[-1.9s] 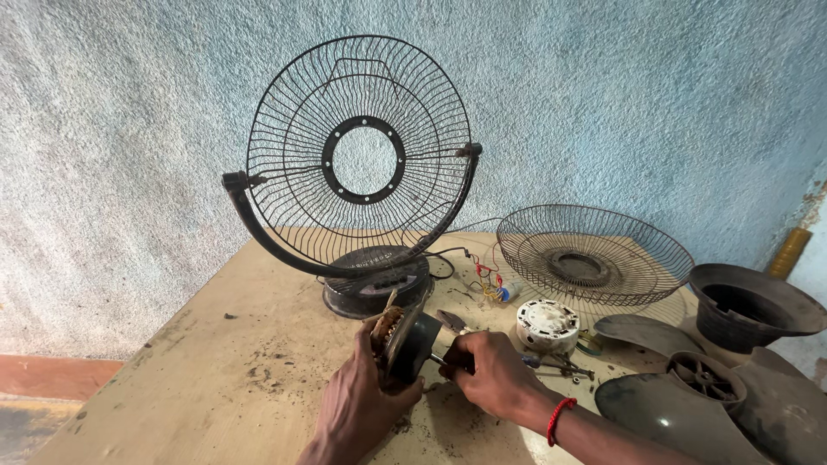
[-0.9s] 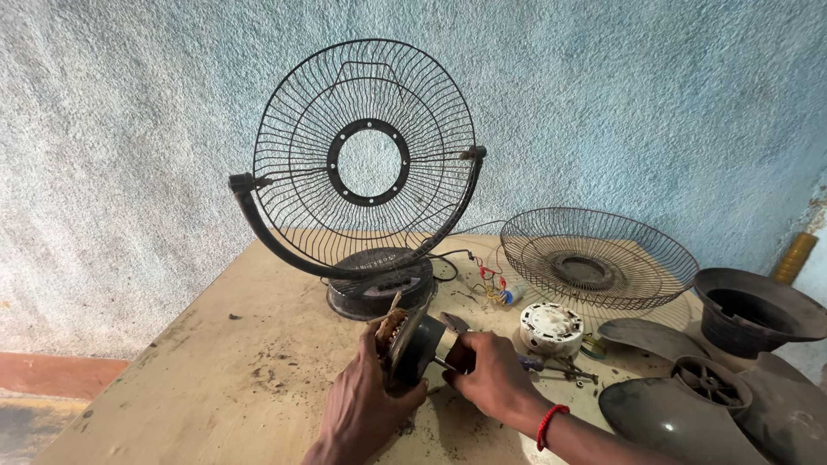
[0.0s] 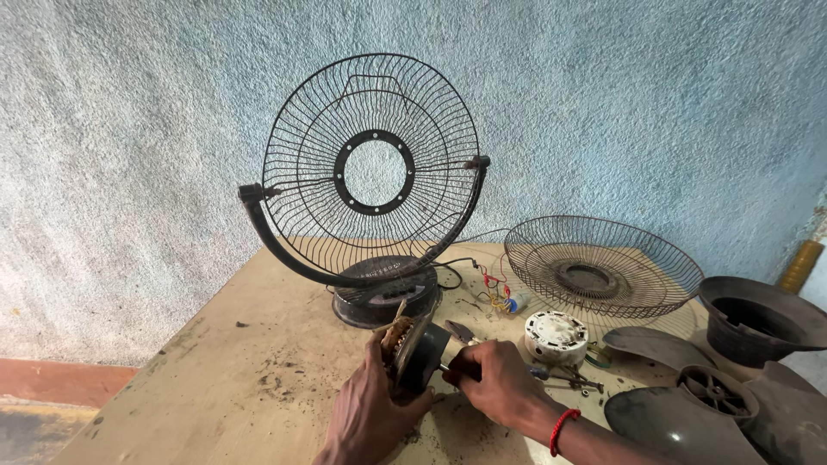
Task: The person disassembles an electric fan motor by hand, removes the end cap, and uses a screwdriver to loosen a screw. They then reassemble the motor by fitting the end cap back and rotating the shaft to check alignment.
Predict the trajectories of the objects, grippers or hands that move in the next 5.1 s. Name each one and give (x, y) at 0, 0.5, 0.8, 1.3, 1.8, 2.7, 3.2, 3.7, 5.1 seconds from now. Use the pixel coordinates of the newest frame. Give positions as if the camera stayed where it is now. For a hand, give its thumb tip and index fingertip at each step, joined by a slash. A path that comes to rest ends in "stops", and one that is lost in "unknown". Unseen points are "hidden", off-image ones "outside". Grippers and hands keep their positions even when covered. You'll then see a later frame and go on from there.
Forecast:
fan motor body with copper windings: (407, 351) (407, 348) (407, 346) (407, 347) (408, 349) (391, 350) (383, 354) (389, 354) (411, 355)
black round motor end cap: (426, 357) (428, 354) (427, 353) (428, 355) (429, 356) (394, 354) (381, 354) (389, 358) (411, 337)
left hand: (431, 393)/(383, 323) (433, 390)/(387, 323) (428, 392)/(378, 328) (434, 392)/(382, 332) (428, 393)/(382, 324) (368, 350)/(382, 343) (346, 349)/(355, 352) (375, 337)/(388, 348) (367, 343)/(378, 315)
right hand: (457, 377)/(457, 375) (467, 380)/(462, 374) (461, 376)/(461, 383) (450, 379)/(454, 362) (442, 391)/(454, 337) (425, 349)/(437, 342) (406, 353)/(404, 352) (410, 357)/(402, 351) (436, 338)/(437, 360)

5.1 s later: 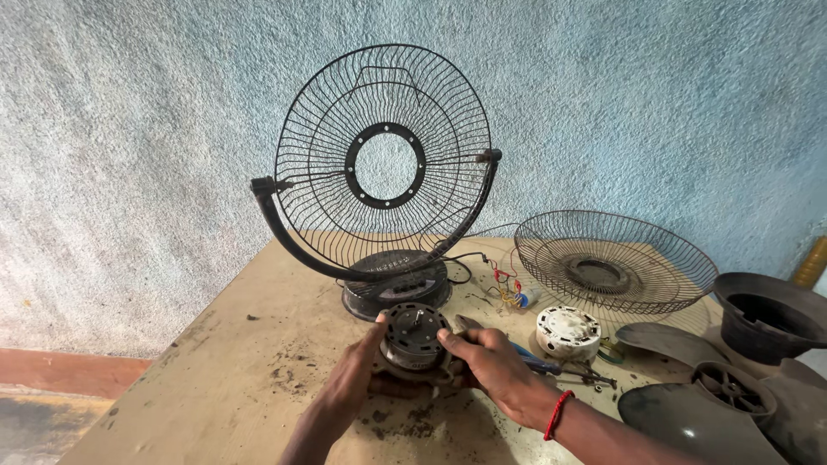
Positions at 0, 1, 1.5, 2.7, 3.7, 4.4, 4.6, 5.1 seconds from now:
fan motor body with copper windings: (416, 351) (415, 348) (415, 348) (431, 355) stops
black round motor end cap: (416, 333) (426, 338) (430, 340) (457, 346) (455, 351) stops
left hand: (372, 339)/(383, 311) (390, 349)/(406, 355) (388, 352)/(413, 346) (412, 367)/(408, 356) (396, 369)/(412, 360) (447, 386)/(410, 353) (445, 386)/(422, 368) (443, 386)/(426, 376)
right hand: (442, 334)/(442, 357) (436, 359)/(451, 327) (427, 377)/(452, 322) (445, 386)/(452, 328) (466, 358)/(476, 311) (460, 399)/(454, 311) (469, 396)/(455, 309) (474, 403)/(454, 313)

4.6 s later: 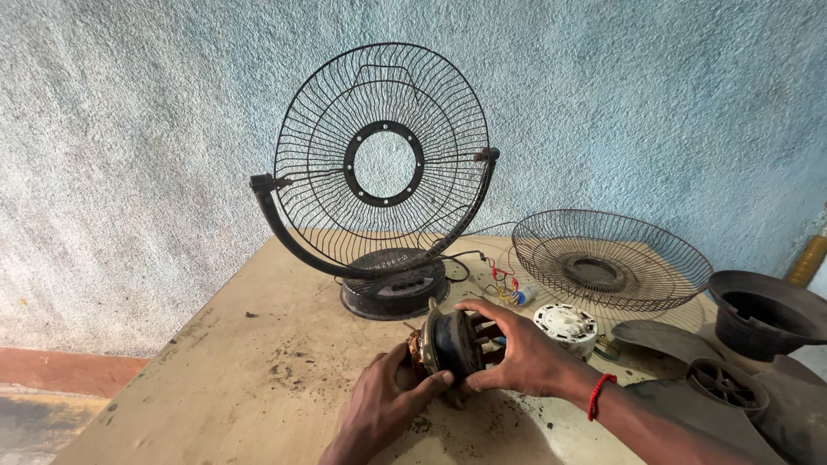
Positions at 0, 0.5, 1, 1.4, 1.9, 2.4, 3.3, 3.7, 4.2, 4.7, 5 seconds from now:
left hand: (446, 378)/(423, 361) (445, 379)/(428, 369) (449, 378)/(423, 368) (411, 389)/(424, 363) (421, 383)/(406, 343) (447, 377)/(418, 369) (442, 371)/(423, 357) (442, 370)/(415, 352) (446, 389)/(420, 337) (470, 397)/(427, 335) (456, 395)/(427, 334)
right hand: (470, 388)/(456, 303) (474, 396)/(455, 308) (485, 389)/(455, 314) (488, 392)/(460, 317) (485, 414)/(469, 301) (474, 393)/(462, 312) (484, 387)/(463, 322) (462, 387)/(470, 309) (457, 380)/(466, 314) (444, 364)/(459, 325) (454, 382)/(459, 317)

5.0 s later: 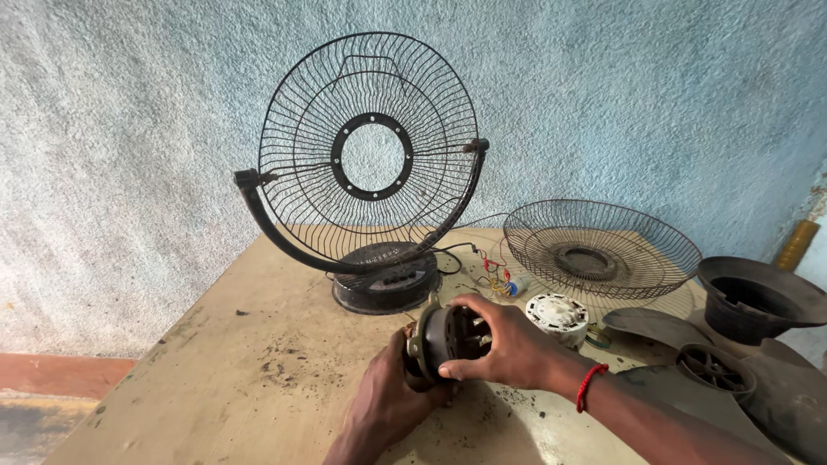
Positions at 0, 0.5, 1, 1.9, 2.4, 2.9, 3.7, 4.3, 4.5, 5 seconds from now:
fan motor body with copper windings: (424, 345) (425, 343) (426, 342) (425, 343) (423, 333) (405, 329) (405, 328) (409, 332) stops
black round motor end cap: (454, 337) (455, 341) (456, 344) (456, 345) (452, 329) (435, 331) (432, 323) (435, 327) stops
left hand: (449, 389)/(420, 329) (432, 376)/(422, 334) (430, 374)/(423, 331) (429, 370)/(419, 332) (422, 362)/(415, 338) (406, 353)/(399, 317) (398, 332)/(400, 334) (402, 326)/(387, 338) (402, 320)/(390, 339) (400, 310)/(393, 334)
right hand: (447, 377)/(451, 311) (453, 390)/(451, 305) (477, 386)/(449, 306) (492, 372)/(449, 319) (448, 355)/(467, 301) (445, 386)/(432, 295) (427, 371)/(442, 281) (425, 364)/(439, 288) (424, 345)/(449, 303) (436, 385)/(431, 297)

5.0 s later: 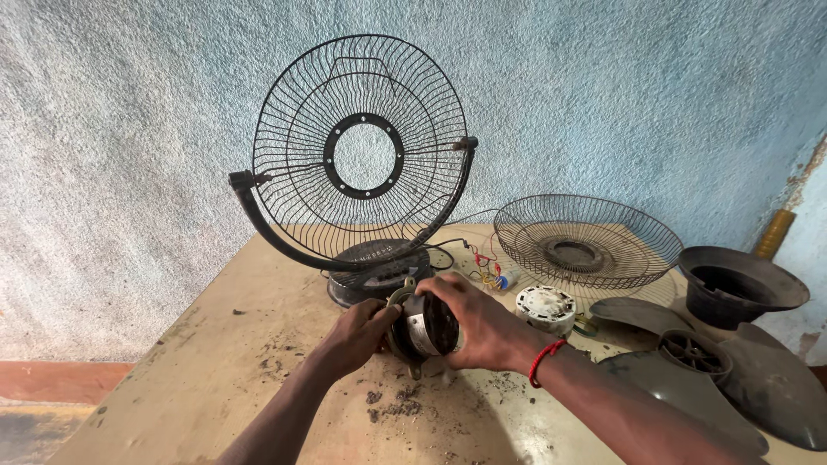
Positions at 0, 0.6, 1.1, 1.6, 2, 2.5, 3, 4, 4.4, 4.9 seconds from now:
left hand: (393, 306)/(387, 329) (394, 307)/(389, 330) (397, 318)/(394, 322) (399, 300)/(410, 292) (395, 302)/(405, 289) stops
right hand: (429, 377)/(423, 292) (423, 354)/(431, 298) (436, 375)/(425, 293) (427, 360)/(439, 299) (451, 372)/(423, 292) (421, 363)/(439, 298) (453, 364)/(422, 292) (441, 374)/(442, 288) (436, 370)/(442, 300) (448, 380)/(434, 293)

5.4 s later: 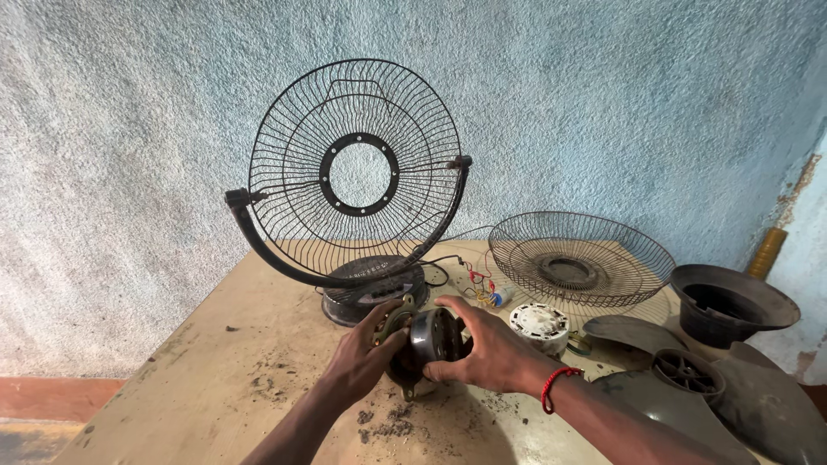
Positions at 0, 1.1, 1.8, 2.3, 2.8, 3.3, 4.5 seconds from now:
black round motor end cap: (437, 336) (440, 349) stops
left hand: (406, 333)/(399, 306) (410, 340)/(394, 313) (414, 341)/(384, 315) (411, 343)/(390, 310) (407, 341)/(375, 325) (412, 341)/(385, 337) (410, 339)/(395, 350)
right hand: (428, 380)/(438, 308) (444, 395)/(426, 318) (426, 380)/(452, 301) (427, 383)/(442, 324) (436, 390)/(440, 316) (452, 402)/(435, 317) (450, 405)/(450, 308)

